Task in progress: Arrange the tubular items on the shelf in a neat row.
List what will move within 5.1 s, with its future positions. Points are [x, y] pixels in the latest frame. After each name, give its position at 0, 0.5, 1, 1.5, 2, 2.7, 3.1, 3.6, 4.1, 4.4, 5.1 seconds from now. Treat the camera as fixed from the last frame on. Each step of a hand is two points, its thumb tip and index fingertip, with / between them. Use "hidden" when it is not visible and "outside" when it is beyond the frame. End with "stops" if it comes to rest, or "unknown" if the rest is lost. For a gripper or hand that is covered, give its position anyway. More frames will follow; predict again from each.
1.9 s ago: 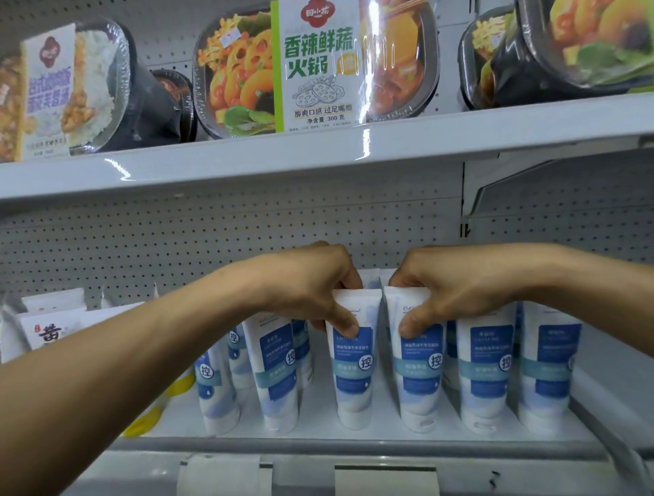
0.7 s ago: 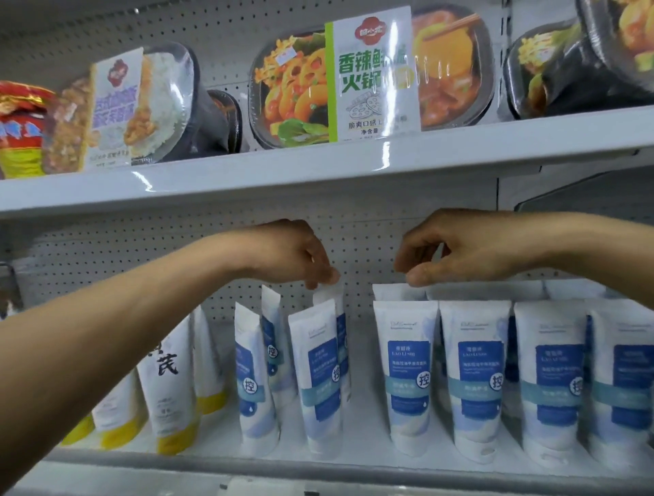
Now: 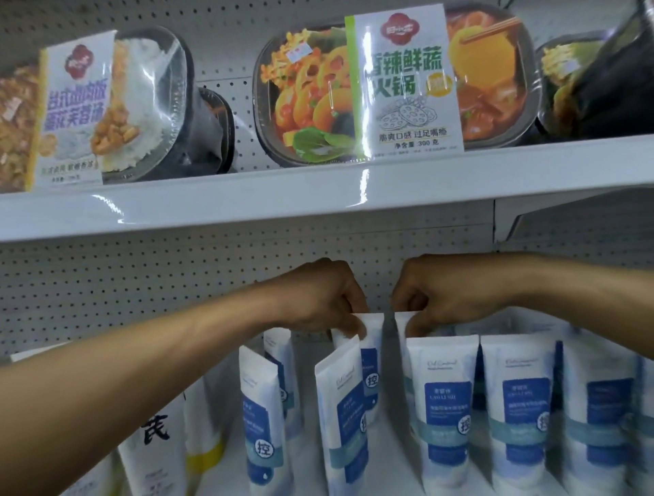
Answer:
white and blue cleanser tube: [366, 368] [373, 374] [374, 377] [375, 334] [375, 334] [375, 334] [375, 334] [341, 352] [337, 359] [334, 356] hidden
white and blue cleanser tube: [343, 419] [343, 419] [343, 419] [343, 419] [366, 414] [375, 418] stops
white and blue cleanser tube: [284, 380] [284, 380] [284, 380] [284, 380] [284, 380] [284, 380] [284, 380] [300, 380] [308, 381] [307, 382] [326, 330]
white and blue cleanser tube: [265, 424] [265, 424] [265, 424] [265, 424] [265, 424] [265, 424] [265, 424] [265, 424] [265, 424] [265, 424] [282, 429]
left hand: [366, 330]/[368, 328] [374, 332]/[376, 328] [379, 333]/[383, 325] [408, 365]/[333, 349] [381, 373]/[369, 350] [392, 365]/[379, 350] [260, 323]/[294, 301] [300, 344]/[299, 340] [313, 342]/[311, 340] [313, 333]/[315, 326] [282, 401]/[294, 383]
right hand: [397, 337]/[405, 340] [398, 338]/[398, 341] [394, 337]/[395, 339] [423, 375]/[410, 360] [430, 394]/[437, 375] [422, 383]/[422, 369] [360, 312]/[356, 306] [340, 343]/[352, 343] [337, 344]/[339, 344] [335, 334]/[335, 329] [346, 395]/[356, 386]

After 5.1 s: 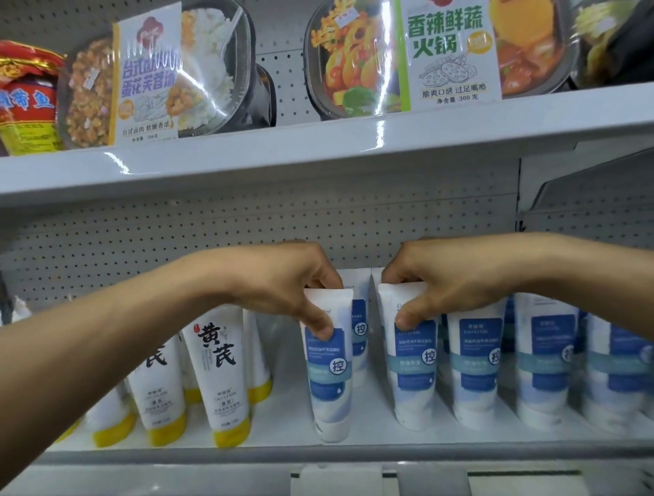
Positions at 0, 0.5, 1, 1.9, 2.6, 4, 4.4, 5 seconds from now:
white and blue cleanser tube: [413, 355] [412, 356] [412, 354] [356, 361] stops
white and blue cleanser tube: [329, 363] [354, 355] [354, 355] hidden hidden hidden hidden hidden
white tube with yellow cap: [255, 353] [255, 353] [255, 353] [255, 353] [255, 353] [236, 324] [227, 329] [224, 332]
white tube with yellow cap: [189, 373] [189, 373] [189, 373] [189, 373] [189, 373] [150, 336] stops
left hand: [333, 333]/[340, 321] [362, 325]/[353, 313] [367, 309]/[366, 288] [162, 270]/[183, 266] [229, 284]/[251, 274] [198, 309]/[201, 309] [200, 306]/[208, 306] [202, 307]/[210, 305]
right hand: [390, 328]/[398, 321] [390, 327]/[402, 317] [384, 304]/[377, 293] [212, 267]/[214, 267] [208, 273]/[216, 280] [226, 308]/[243, 309] [222, 307]/[228, 312] [217, 311]/[230, 312]

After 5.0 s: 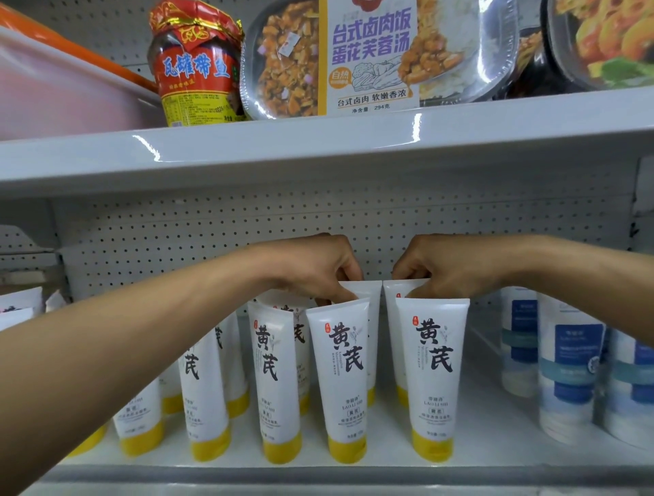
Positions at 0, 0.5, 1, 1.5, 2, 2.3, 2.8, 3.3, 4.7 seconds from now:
white tube with yellow cap: [393, 332] [368, 357] stops
white tube with yellow cap: [369, 337] [372, 308] [372, 308] [372, 308] [372, 308] [372, 308] [300, 339] [312, 337] [324, 329]
white tube with yellow cap: [342, 380] [342, 380] [356, 375] [363, 375] stops
white tube with yellow cap: [297, 348] [297, 348] [297, 348] [297, 348] [297, 348] [297, 348] [276, 297] [286, 299] [245, 300]
left hand: [366, 305]/[366, 303] [387, 311]/[355, 308] [360, 344]/[353, 332] [367, 343]/[364, 333] [307, 250]/[320, 247] [289, 279]/[282, 285] [302, 306]/[299, 303] [308, 307]/[307, 304] [270, 355]/[292, 322]
right hand: [394, 309]/[398, 311] [419, 304]/[413, 299] [423, 353]/[424, 343] [423, 352]/[422, 341] [405, 277]/[402, 280] [347, 273]/[340, 266] [333, 307]/[347, 312] [333, 305]/[338, 310] [339, 346]/[339, 326]

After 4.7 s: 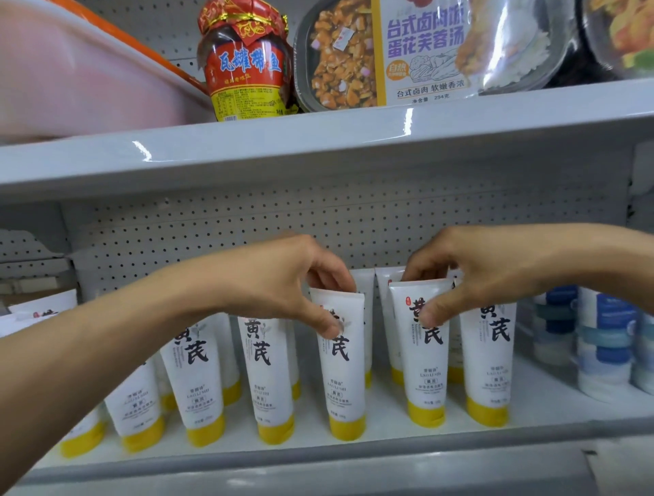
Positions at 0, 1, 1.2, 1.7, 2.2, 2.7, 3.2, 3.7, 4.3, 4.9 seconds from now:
white tube with yellow cap: [365, 322] [365, 322] [365, 322] [365, 322] [325, 321] [328, 320] [329, 322] [324, 319] stops
white tube with yellow cap: [341, 363] [363, 356] stops
white tube with yellow cap: [292, 353] [292, 353] [292, 353] [274, 293] [299, 323] [302, 324] [304, 327] [309, 281] stops
white tube with yellow cap: [268, 370] [268, 370] [268, 370] [268, 370] [268, 370] [268, 370] [268, 370] [267, 368] [303, 359] [302, 360]
left hand: [346, 336]/[357, 305] [369, 304]/[364, 284] [299, 245]/[307, 241] [270, 296]/[288, 287] [298, 294]/[299, 293] [299, 294]/[300, 294] [301, 289]/[309, 282] [265, 333]/[283, 311] [306, 319]/[312, 307] [307, 319]/[312, 309]
right hand: [413, 323]/[403, 306] [402, 306]/[398, 291] [402, 265]/[387, 260] [326, 285]/[318, 274] [329, 292]/[338, 293] [327, 294]/[331, 296] [325, 285]/[322, 284] [338, 325]/[340, 317] [344, 324]/[353, 322] [349, 329]/[359, 324]

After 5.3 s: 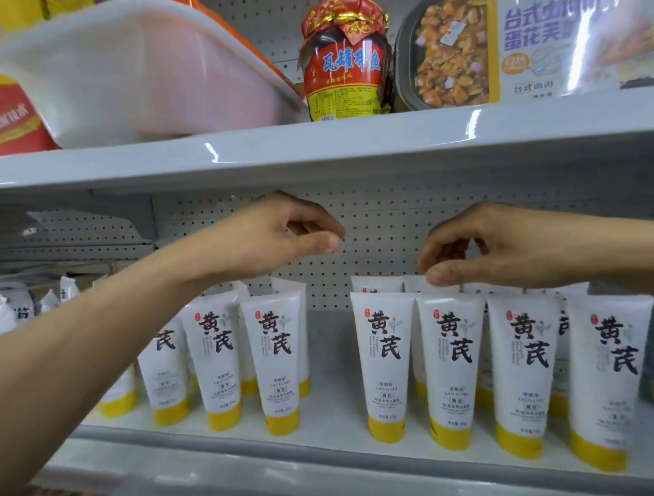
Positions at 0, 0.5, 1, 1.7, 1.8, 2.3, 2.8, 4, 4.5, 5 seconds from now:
white tube with yellow cap: [375, 285] [354, 326] [361, 328] [360, 328] [358, 329] [343, 334] [343, 334] [343, 334] [343, 334] hidden
white tube with yellow cap: [297, 327] [283, 287] [309, 321] [305, 323] [304, 324] [274, 291] [274, 291] [274, 291] [274, 291] [259, 320]
white tube with yellow cap: [275, 363] [275, 363] [275, 363] [275, 363] [275, 363] [275, 363] [305, 362] [322, 361] stops
left hand: [342, 240]/[351, 236] [283, 304]/[301, 299] [324, 295]/[325, 293] [326, 300]/[327, 299] [328, 298]/[326, 298] [300, 281]/[303, 278] [315, 324]/[314, 311] [332, 326]/[331, 312] [243, 251]/[261, 251] [252, 304]/[262, 303]
right hand: [431, 279]/[415, 280] [354, 289]/[351, 282] [361, 298]/[374, 303] [357, 295]/[364, 300] [355, 296]/[356, 296] [342, 295]/[344, 296] [367, 340]/[378, 332] [368, 339]/[382, 331] [339, 277]/[334, 271] [307, 299]/[316, 298]

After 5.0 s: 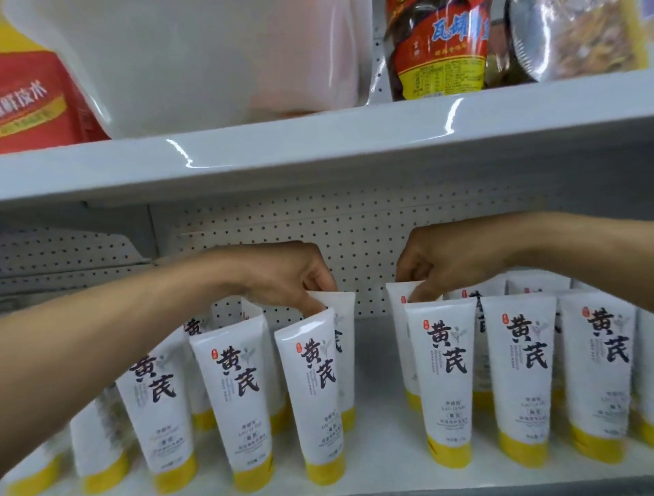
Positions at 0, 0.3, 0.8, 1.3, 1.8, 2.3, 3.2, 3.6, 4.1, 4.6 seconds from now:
white tube with yellow cap: [341, 353] [361, 346] [365, 347] [364, 349] [364, 349] [364, 349] [364, 349] [341, 329] [340, 339] [340, 342]
white tube with yellow cap: [315, 395] [315, 395] [315, 395] [315, 395] [328, 392] [369, 380] [376, 384] stops
white tube with yellow cap: [270, 363] [270, 363] [270, 363] [270, 363] [270, 363] [270, 363] [270, 363] [267, 359] [305, 350] [305, 351]
left hand: [332, 322]/[342, 319] [364, 314]/[361, 313] [368, 315]/[368, 313] [365, 262]/[355, 274] [347, 358]/[336, 339] [378, 335]/[365, 333] [274, 272]/[278, 262] [266, 330]/[277, 325] [310, 315]/[310, 315] [310, 317]/[313, 314]
right hand: [401, 308]/[405, 306] [401, 306]/[417, 307] [398, 308]/[410, 311] [395, 269]/[389, 268] [421, 359]/[425, 344] [420, 350]/[432, 338] [377, 276]/[374, 273] [346, 311]/[350, 311] [344, 311]/[355, 316] [345, 311]/[353, 315]

